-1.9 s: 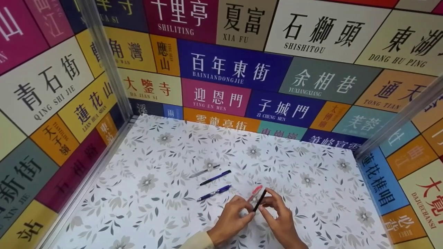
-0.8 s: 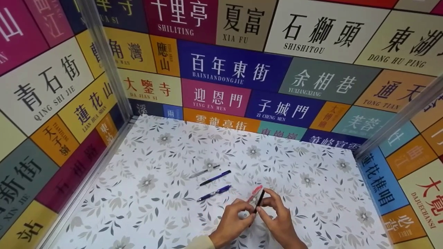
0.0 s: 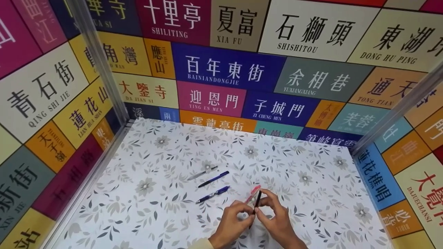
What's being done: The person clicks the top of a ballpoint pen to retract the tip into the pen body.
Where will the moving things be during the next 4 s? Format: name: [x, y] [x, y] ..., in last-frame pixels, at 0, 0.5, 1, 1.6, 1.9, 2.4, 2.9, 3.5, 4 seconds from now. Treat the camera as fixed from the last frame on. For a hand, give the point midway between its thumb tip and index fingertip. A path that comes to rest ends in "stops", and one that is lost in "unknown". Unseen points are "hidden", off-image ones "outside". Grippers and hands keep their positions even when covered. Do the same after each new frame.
black ballpoint pen: [257, 202] [258, 202] [259, 202] [257, 203] [258, 201] [257, 200] [253, 198] [243, 196] [236, 197]
left hand: [260, 210] [260, 211] [260, 210] [260, 210] [259, 210] [256, 207] [250, 205] [240, 201] [235, 199]
right hand: [262, 196] [262, 196] [263, 196] [262, 197] [262, 195] [266, 193] [267, 196] [272, 199] [272, 200]

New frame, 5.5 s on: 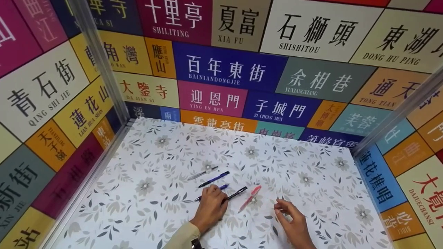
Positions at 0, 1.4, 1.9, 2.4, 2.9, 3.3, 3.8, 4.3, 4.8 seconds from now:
left hand: [232, 196] [243, 196] [248, 196] [252, 196] [254, 194] [254, 194] [255, 195] stops

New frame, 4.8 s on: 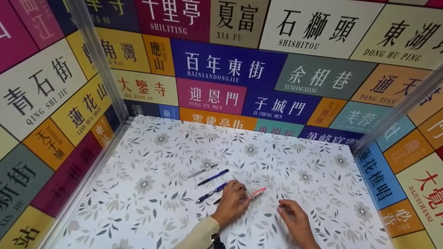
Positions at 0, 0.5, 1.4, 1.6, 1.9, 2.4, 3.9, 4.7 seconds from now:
pink ballpoint pen: [253, 196] [255, 196] [267, 198] [267, 198] [267, 197] [267, 197] [265, 198] [263, 197]
left hand: [252, 195] [252, 196] [262, 200] [262, 201] [262, 201] [262, 202] [266, 207] [264, 206]
right hand: [283, 201] [283, 199] [280, 194] [280, 193] [279, 192] [277, 191] [270, 193] [269, 192]

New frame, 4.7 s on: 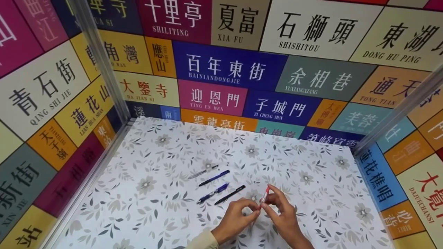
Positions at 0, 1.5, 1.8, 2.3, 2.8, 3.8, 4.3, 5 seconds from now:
pink ballpoint pen: [264, 198] [262, 197] [262, 198] [262, 197] [258, 197] [232, 180] [221, 172] [213, 166]
left hand: [265, 206] [265, 207] [265, 207] [264, 207] [258, 204] [233, 186] [223, 177] [214, 170]
right hand: [269, 192] [266, 193] [266, 193] [266, 192] [268, 192] [276, 197] stops

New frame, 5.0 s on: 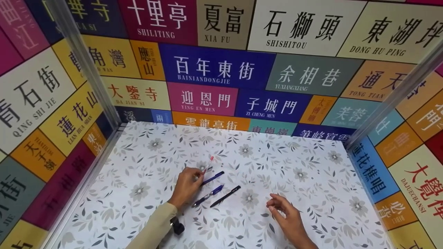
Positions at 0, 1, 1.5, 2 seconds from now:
pink ballpoint pen: [207, 168] [193, 163] [195, 162] [198, 170]
left hand: [208, 172] [198, 167] stops

